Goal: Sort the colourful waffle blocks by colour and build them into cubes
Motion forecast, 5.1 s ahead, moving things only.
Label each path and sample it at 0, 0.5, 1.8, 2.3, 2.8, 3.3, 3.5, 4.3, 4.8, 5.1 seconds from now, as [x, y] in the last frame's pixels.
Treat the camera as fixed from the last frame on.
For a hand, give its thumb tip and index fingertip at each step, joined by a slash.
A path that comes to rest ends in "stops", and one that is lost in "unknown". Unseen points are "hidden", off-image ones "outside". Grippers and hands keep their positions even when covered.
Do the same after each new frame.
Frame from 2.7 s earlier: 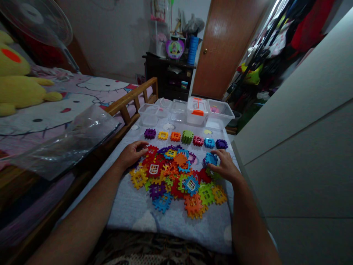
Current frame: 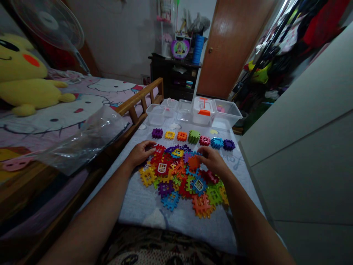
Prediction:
solid orange waffle tile: [194, 162] [201, 164] [204, 163] [203, 162] [205, 162] [208, 162] hidden hidden hidden hidden
solid purple waffle tile: [188, 157] [188, 157] [188, 157] [188, 157] [188, 157] [191, 158] [192, 158] [192, 160] stops
light blue open-frame tile: hidden hidden hidden [187, 165] [181, 169] hidden hidden hidden hidden hidden
light blue open-frame tile: [192, 171] [192, 171] [197, 169] [211, 163] [208, 164] [205, 164] [202, 162] hidden hidden hidden
left hand: [158, 149]/[156, 145] [158, 150]/[156, 145] [189, 174]/[193, 177] [181, 171]/[183, 171] [177, 173]/[178, 171] [188, 163]/[192, 158] [188, 162]/[192, 158] [190, 166]/[195, 155] [191, 170]/[193, 157] [191, 168]/[195, 155]
right hand: [198, 157]/[197, 155] [209, 159]/[207, 158] [205, 168]/[201, 162] [205, 165]/[202, 161] [210, 158]/[204, 154] [207, 161]/[204, 160] [206, 162]/[204, 157] [199, 161]/[200, 155] [197, 161]/[200, 157] [202, 158]/[202, 157]

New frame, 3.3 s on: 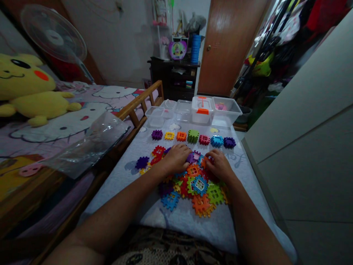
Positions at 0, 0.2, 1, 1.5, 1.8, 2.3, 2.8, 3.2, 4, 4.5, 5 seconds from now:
solid purple waffle tile: [191, 158] [192, 158] [192, 160] [192, 162] [191, 162] [191, 160] [190, 159] [192, 162] [194, 165] [192, 162] [192, 162]
left hand: [187, 163]/[191, 158] [188, 162]/[191, 158] [190, 165]/[194, 154] [190, 169]/[192, 156] [190, 167]/[194, 154] [178, 149]/[182, 148] [187, 154]/[193, 152] [193, 165]/[191, 158] [192, 173]/[194, 161] [199, 172]/[190, 158] [197, 170]/[189, 158]
right hand: [206, 159]/[204, 159] [206, 160]/[204, 156] [199, 160]/[200, 154] [197, 160]/[199, 156] [201, 157]/[201, 156] [200, 161]/[196, 160] [203, 164]/[198, 161] [206, 161]/[200, 159] [202, 165]/[196, 160] stops

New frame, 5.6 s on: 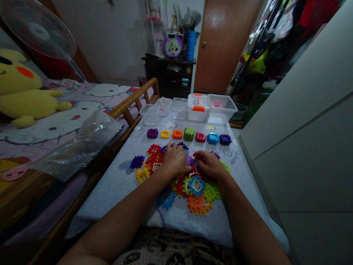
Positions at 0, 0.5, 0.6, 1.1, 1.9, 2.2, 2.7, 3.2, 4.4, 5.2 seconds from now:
solid purple waffle tile: [189, 160] [190, 159] [189, 158] [149, 131] stops
left hand: [191, 167]/[184, 158] [192, 167]/[185, 158] [192, 165]/[185, 156] [151, 139]/[148, 131] [149, 136]/[153, 129] [150, 136]/[154, 129] [150, 133]/[151, 121] [151, 150]/[152, 146] [172, 174]/[178, 164] [198, 215]/[205, 191]
right hand: [200, 163]/[193, 157] [200, 162]/[193, 157] [202, 161]/[195, 156] [206, 156]/[201, 153] [207, 156]/[201, 153] [206, 157]/[201, 154] [208, 155]/[204, 152] [218, 153]/[215, 152] [200, 162]/[199, 160] [200, 161]/[198, 159]

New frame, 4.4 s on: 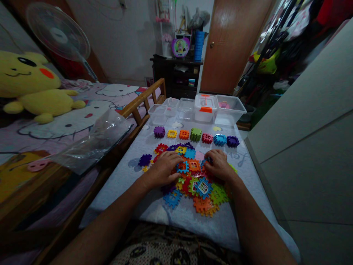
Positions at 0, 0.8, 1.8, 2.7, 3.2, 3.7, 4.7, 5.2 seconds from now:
blue tile with white window: [202, 188] [208, 187] [206, 190] [195, 172] [199, 173] [201, 168] [198, 155] [211, 155]
light blue open-frame tile: [204, 164] [204, 164] [206, 158] [204, 162] [204, 158] [207, 152] [200, 155] [211, 157]
left hand: [179, 174]/[185, 164] [204, 216]/[212, 192] [204, 205]/[209, 190] [187, 168]/[191, 163] [193, 177]/[200, 173] [197, 169]/[199, 170] [194, 155]/[198, 151] [161, 144]/[161, 139]
right hand: [207, 163]/[205, 161] [206, 162]/[204, 160] [210, 154]/[209, 152] [206, 168]/[200, 157] [205, 163]/[204, 153] [207, 157]/[207, 149] [200, 162]/[199, 148] [210, 160]/[210, 150]

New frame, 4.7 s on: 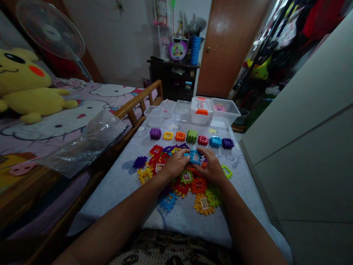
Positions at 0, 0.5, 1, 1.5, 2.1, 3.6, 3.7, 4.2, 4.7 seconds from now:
blue tile with white window: [194, 157] [207, 156] [206, 157] [205, 157] [204, 156] [216, 138] stops
light blue open-frame tile: [196, 157] [207, 159] [206, 159] [206, 159] [205, 159] [216, 140] [216, 141] hidden hidden
left hand: [190, 157]/[194, 153] [157, 146]/[157, 141] [148, 147]/[147, 146] [148, 147]/[148, 147] stops
right hand: [196, 164]/[195, 150] [205, 162]/[206, 152] [205, 162]/[205, 152] [204, 161]/[204, 152] [204, 162]/[208, 154] [219, 143]/[219, 132] [220, 143]/[220, 133] [195, 157]/[191, 154] [194, 157]/[191, 154]

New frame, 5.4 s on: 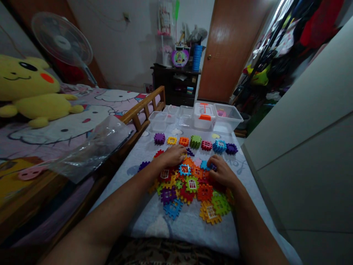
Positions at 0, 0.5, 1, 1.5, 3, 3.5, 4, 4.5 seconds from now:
light blue open-frame tile: [185, 170] [185, 170] [186, 169] [195, 168] [207, 166] [206, 166] [223, 149] [221, 143]
solid light blue waffle tile: [206, 166] [206, 164] [206, 164] [205, 165] [207, 163] [206, 164] [223, 147] [221, 141]
left hand: [184, 156]/[187, 156] [184, 165]/[186, 165] [182, 174]/[184, 171] [191, 174]/[194, 171] [159, 157]/[158, 154] stops
right hand: [212, 171]/[208, 168] [205, 166]/[202, 163] [209, 165]/[206, 162] [199, 174]/[198, 157] [205, 169]/[208, 161] [205, 169]/[207, 164] [218, 153]/[220, 145] [222, 147]/[221, 139]

